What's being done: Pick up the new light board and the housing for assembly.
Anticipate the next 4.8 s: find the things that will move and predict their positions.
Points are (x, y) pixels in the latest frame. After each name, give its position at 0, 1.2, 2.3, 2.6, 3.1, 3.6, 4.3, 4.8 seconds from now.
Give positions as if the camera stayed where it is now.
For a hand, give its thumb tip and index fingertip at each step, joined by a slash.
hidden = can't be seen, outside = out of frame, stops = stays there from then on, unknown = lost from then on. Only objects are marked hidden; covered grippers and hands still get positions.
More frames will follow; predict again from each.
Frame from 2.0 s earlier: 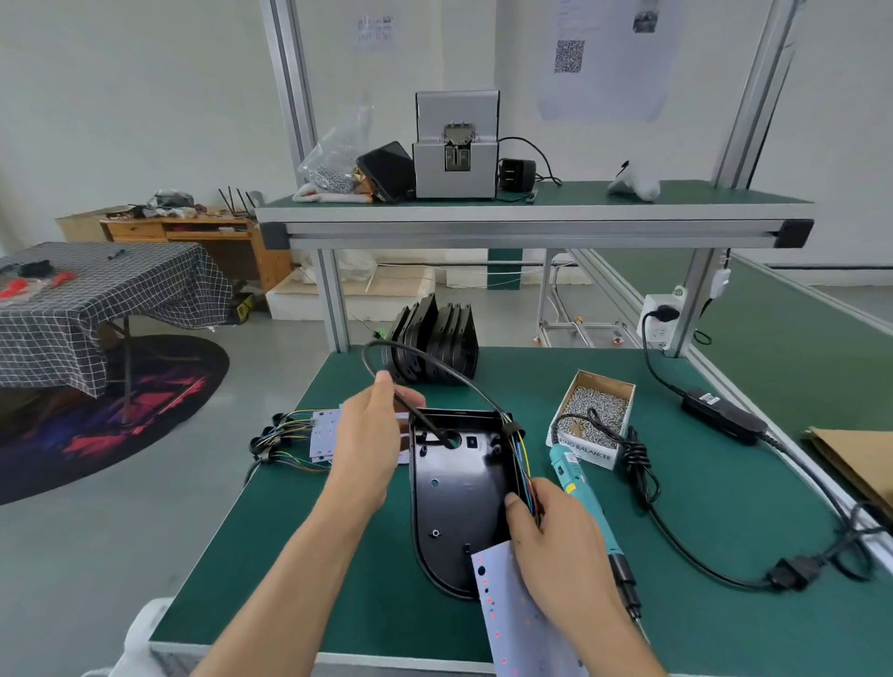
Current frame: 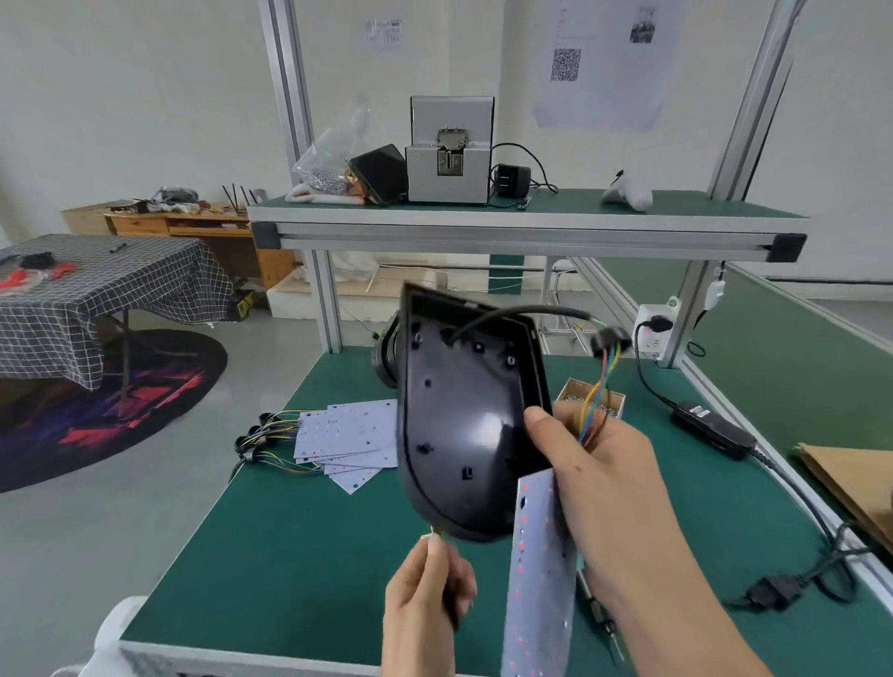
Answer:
black plastic housing: (467, 412) (442, 424) (430, 469) (429, 466) (426, 469) (430, 482) (443, 481) (435, 471)
white LED light board with cable: (540, 579) (526, 546) (496, 536) (487, 530) (494, 534) (498, 544) (494, 510) (478, 514)
left hand: (436, 545)/(456, 579) (424, 400)/(438, 392) (409, 385)/(436, 399) (402, 383)/(432, 398) (401, 380)/(431, 397) (420, 395)/(429, 428) (432, 395)/(448, 409) (436, 385)/(441, 403)
right hand: (527, 415)/(532, 464) (486, 412)/(496, 442) (436, 401)/(442, 393) (443, 391)/(442, 393) (430, 407)/(429, 400) (432, 415)/(442, 425) (443, 407)/(433, 407) (441, 405)/(428, 413)

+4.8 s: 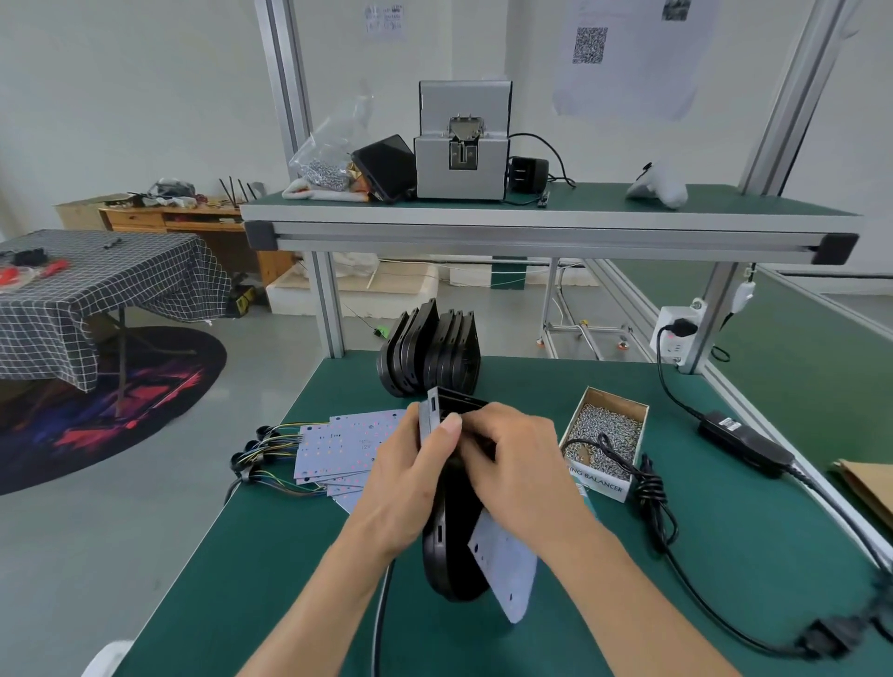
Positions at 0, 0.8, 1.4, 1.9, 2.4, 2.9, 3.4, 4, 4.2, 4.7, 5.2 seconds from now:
black plastic housing: (453, 510) (437, 486) (426, 505) (414, 513) (414, 515) (411, 507) (425, 530) (431, 549) (433, 557) (452, 509) (488, 521)
white LED light board with cable: (504, 561) (516, 538) (470, 494) (472, 493) (463, 492) (461, 498) (467, 502) (472, 511) (473, 515) (495, 505) (521, 517)
left hand: (455, 412)/(457, 427) (409, 397)/(455, 411) (411, 418)/(458, 425) (396, 412)/(458, 415) (402, 412)/(462, 420) (398, 411)/(456, 419) (453, 425)/(449, 438) (453, 445)/(453, 440) (455, 445)/(454, 438) (450, 440)/(472, 453) (461, 436)/(465, 459)
right hand: (459, 431)/(444, 441) (512, 476)/(513, 497) (502, 439)/(500, 436) (498, 443)/(490, 450) (492, 439)/(485, 441) (491, 465)/(514, 420) (499, 470)/(491, 453) (499, 477)/(496, 476) (489, 476)/(491, 491) (508, 466)/(492, 469) (522, 478)/(497, 481)

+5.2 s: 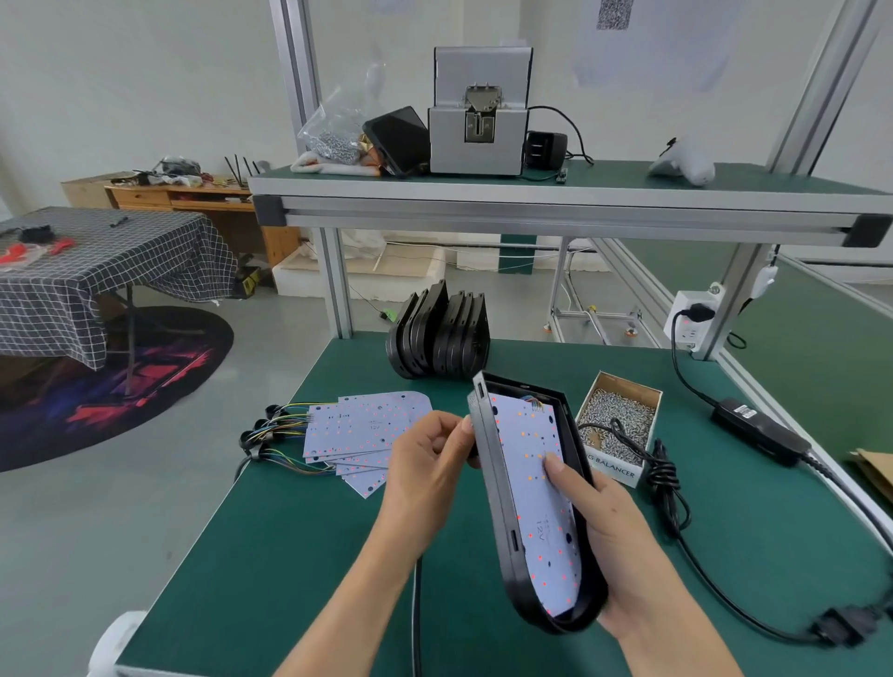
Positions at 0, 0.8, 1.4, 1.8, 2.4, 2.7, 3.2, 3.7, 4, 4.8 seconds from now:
black plastic housing: (502, 503) (566, 480) (497, 498) (484, 498) (463, 549) (472, 566) (472, 564) (562, 530) (534, 539) (536, 541)
white LED light board with cable: (536, 500) (558, 406) (538, 495) (528, 495) (508, 516) (521, 530) (519, 524) (503, 528) (520, 511) hidden
left hand: (474, 418)/(477, 441) (477, 430)/(469, 441) (456, 430)/(455, 444) (453, 413)/(476, 442) (473, 432)/(461, 417) (482, 441)/(473, 430) (480, 443)/(470, 429) (460, 437)/(465, 453) (493, 473)/(493, 472) (500, 482)/(501, 498)
right hand: (539, 461)/(512, 464) (559, 441)/(533, 455) (528, 457)/(517, 457) (537, 455)/(525, 452) (525, 466)/(535, 488) (536, 427)/(574, 477) (540, 429)/(571, 480) (552, 432)/(536, 445) (510, 463)/(493, 438) (568, 456)/(553, 447)

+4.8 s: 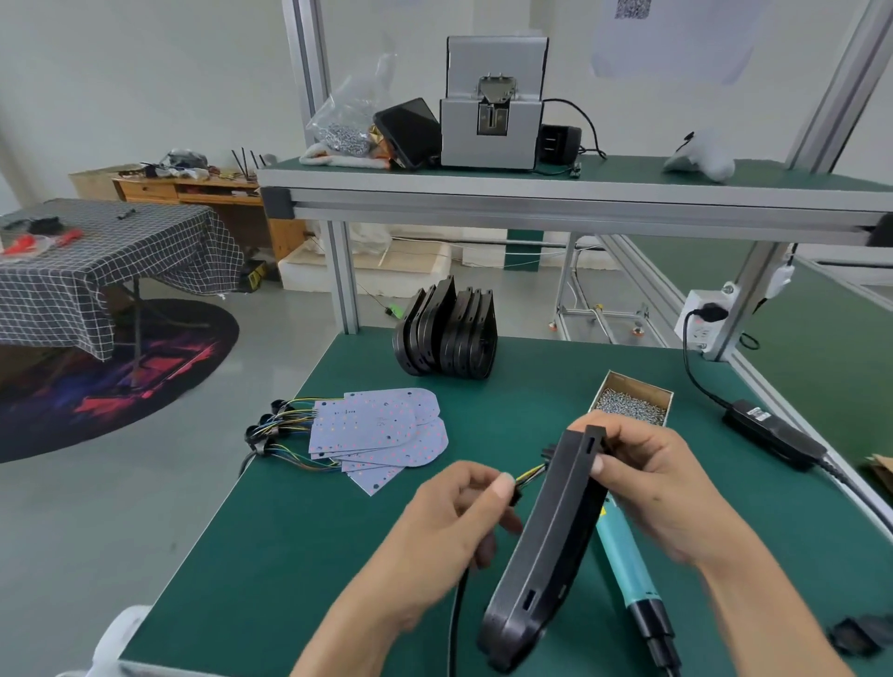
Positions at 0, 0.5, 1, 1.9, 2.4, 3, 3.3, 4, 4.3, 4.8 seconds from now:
black plastic housing: (548, 544) (557, 551) (535, 514) (527, 552) (523, 552) (522, 544) (517, 546) (516, 568) (519, 571) (522, 572)
left hand: (512, 483)/(511, 500) (493, 455)/(487, 486) (518, 430)/(499, 457) (514, 421)/(493, 459) (515, 419)/(498, 456) (522, 405)/(512, 441) (514, 408)/(507, 446) (505, 423)/(504, 467) (514, 427)/(509, 469) (528, 430)/(523, 472)
right hand: (582, 458)/(565, 448) (591, 474)/(579, 457) (588, 460)/(560, 443) (516, 458)/(540, 481) (530, 471)/(550, 497) (532, 473)/(506, 447) (542, 471)/(500, 445) (529, 484)/(505, 494) (544, 493)/(524, 508) (557, 499)/(535, 505)

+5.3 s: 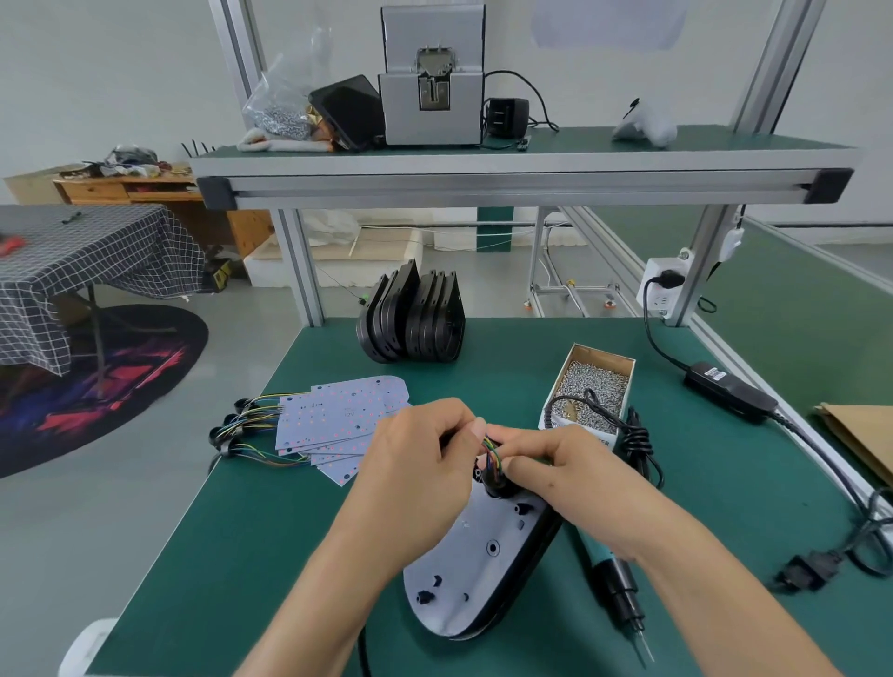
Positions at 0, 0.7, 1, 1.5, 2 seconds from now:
black plastic housing: (481, 556) (452, 536) (470, 509) (499, 487) (510, 491)
left hand: (475, 423)/(463, 465) (423, 403)/(433, 440) (419, 388)/(434, 416) (425, 399)/(442, 384) (450, 399)/(457, 396)
right hand: (496, 465)/(468, 468) (491, 539)/(484, 441) (466, 529)/(491, 420) (488, 443)/(490, 364) (489, 391)/(460, 405)

